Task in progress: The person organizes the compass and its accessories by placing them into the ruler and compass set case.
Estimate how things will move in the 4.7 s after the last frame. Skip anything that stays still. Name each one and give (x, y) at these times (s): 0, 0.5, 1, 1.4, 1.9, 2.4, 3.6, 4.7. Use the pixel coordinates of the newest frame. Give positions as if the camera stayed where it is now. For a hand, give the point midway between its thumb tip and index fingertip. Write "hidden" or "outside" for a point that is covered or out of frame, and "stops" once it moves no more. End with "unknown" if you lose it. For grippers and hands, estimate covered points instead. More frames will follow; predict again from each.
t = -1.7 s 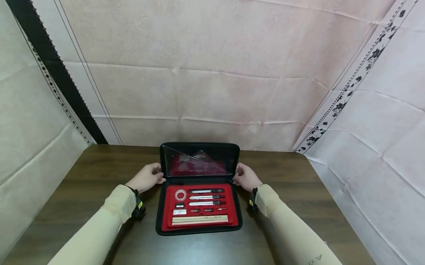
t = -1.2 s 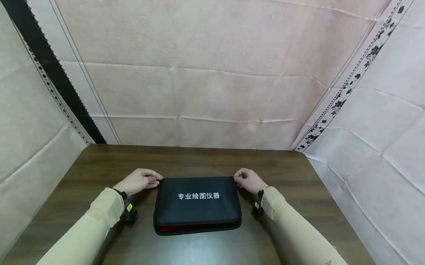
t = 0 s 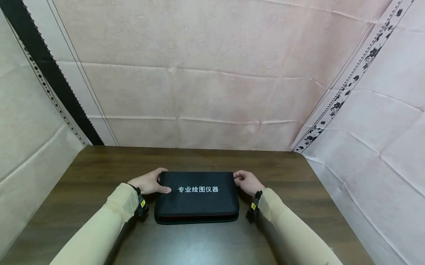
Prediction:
left hand: (168, 181) (168, 181) (165, 180) (161, 182) (161, 183) (162, 183) (170, 186) (180, 182)
right hand: (232, 179) (229, 174) (230, 176) (229, 175) (229, 175) (229, 174) (236, 185) (238, 187)

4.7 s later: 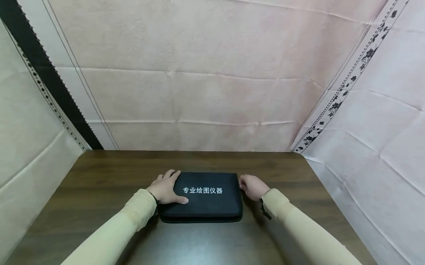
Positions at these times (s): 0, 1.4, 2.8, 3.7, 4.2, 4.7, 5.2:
left hand: (181, 185) (180, 186) (178, 187) (174, 190) (181, 208) (176, 208) (171, 210)
right hand: (239, 188) (241, 221) (187, 225) (223, 180) stops

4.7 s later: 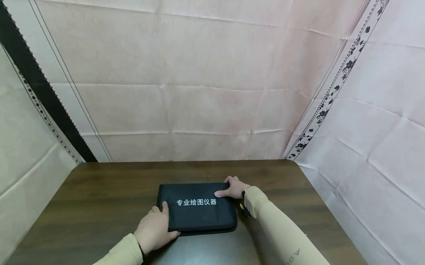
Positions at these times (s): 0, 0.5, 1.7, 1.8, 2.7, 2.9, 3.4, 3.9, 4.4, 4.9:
left hand: (171, 218) (165, 220) (159, 221) (158, 221) (152, 220) (152, 221) (151, 215) (154, 198) (156, 190) (156, 185)

